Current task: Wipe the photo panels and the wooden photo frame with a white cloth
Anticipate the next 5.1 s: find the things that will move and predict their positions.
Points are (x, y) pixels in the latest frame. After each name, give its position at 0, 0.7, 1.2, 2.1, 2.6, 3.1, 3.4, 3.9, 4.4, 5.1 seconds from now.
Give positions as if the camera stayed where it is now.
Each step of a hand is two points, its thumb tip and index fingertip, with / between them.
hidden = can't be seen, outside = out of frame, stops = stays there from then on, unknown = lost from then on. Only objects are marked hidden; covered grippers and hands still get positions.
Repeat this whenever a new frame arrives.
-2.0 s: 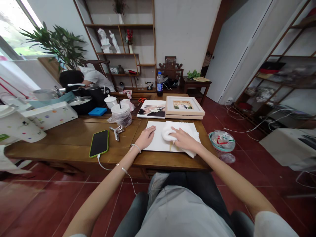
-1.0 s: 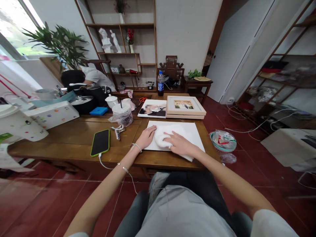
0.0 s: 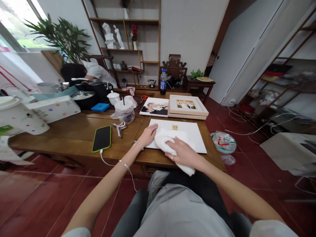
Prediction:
white cloth: (171, 146) (166, 121) (198, 127) (189, 127) (185, 145) (177, 126) (163, 140) (181, 136) (194, 126) (193, 137)
left hand: (156, 131)/(160, 127) (156, 130)/(160, 127) (156, 130)/(160, 127) (156, 130)/(159, 127) (156, 130)/(160, 127) (156, 128)/(159, 127) (154, 124)/(158, 125) (158, 131)/(161, 128) stops
right hand: (170, 153)/(164, 145) (166, 121)/(160, 115) (200, 126)/(194, 119) (186, 129)/(178, 121) (191, 159)/(176, 156) (173, 133)/(164, 127) (165, 153)/(154, 151) (193, 146)/(180, 142) (197, 136)/(186, 131) (202, 148)/(189, 144)

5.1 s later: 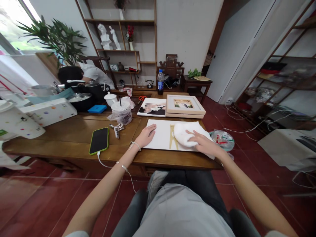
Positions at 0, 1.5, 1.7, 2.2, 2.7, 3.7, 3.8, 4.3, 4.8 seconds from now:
white cloth: (190, 136) (182, 124) (183, 134) (183, 142) (180, 125) (175, 124) (175, 125) (170, 146) (171, 125)
right hand: (200, 147)/(186, 143) (183, 132)/(173, 128) (188, 147)/(174, 143) (191, 151)/(176, 149) (180, 132)/(170, 127) (175, 130)/(165, 124) (174, 132)/(165, 127) (181, 161)/(166, 161) (171, 133)/(163, 129)

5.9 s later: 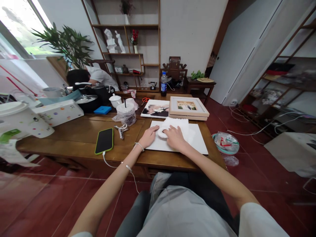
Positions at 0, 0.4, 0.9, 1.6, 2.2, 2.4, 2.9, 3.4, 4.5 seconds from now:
white cloth: (174, 128) (165, 142) (192, 131) (182, 125) (196, 130) (196, 139) (194, 136) (193, 132) (187, 128)
right hand: (170, 138)/(163, 133) (173, 154)/(162, 156) (195, 139)/(184, 134) (181, 125)/(173, 123) (193, 136)/(184, 132) (194, 150)/(184, 145) (200, 145)/(188, 141) (198, 142)/(186, 139) (188, 136)/(177, 131)

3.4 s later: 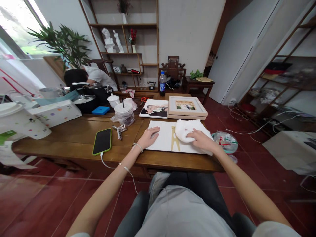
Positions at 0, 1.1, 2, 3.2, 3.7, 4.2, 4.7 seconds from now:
white cloth: (191, 132) (185, 128) (181, 125) (174, 129) (171, 142) (173, 128) (170, 146)
right hand: (196, 142)/(184, 139) (186, 136)/(175, 130) (181, 132)/(171, 129) (172, 140)/(163, 135) (180, 155)/(167, 154) (165, 137)/(161, 132) (175, 161)/(164, 161)

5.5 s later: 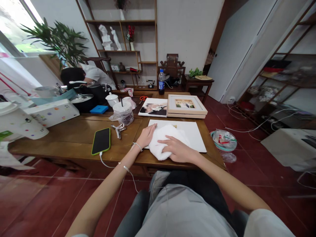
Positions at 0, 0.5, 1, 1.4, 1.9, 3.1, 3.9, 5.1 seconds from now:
white cloth: (166, 141) (177, 126) (164, 122) (194, 125) (193, 138) (194, 138) (190, 142) (183, 144)
left hand: (155, 127)/(158, 125) (157, 132)/(160, 129) stops
right hand: (172, 153)/(161, 156) (183, 132)/(176, 134) (164, 124)/(158, 124) (195, 126)/(187, 122) (201, 148)/(188, 147) (205, 150)/(191, 146) (198, 154)/(184, 152) (183, 157)/(171, 154)

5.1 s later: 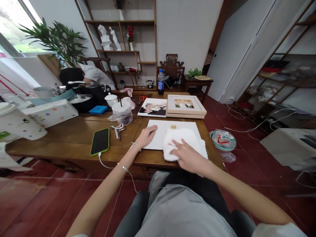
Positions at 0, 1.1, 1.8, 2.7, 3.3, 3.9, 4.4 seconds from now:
white cloth: (182, 144) (174, 148) (166, 132) (179, 127) (174, 123) (199, 133) (198, 131)
right hand: (183, 157)/(170, 154) (175, 163)/(165, 161) (162, 144)/(156, 141) (182, 133)/(173, 131) (173, 120)/(169, 119) (201, 138)/(191, 135) (198, 140)/(189, 135)

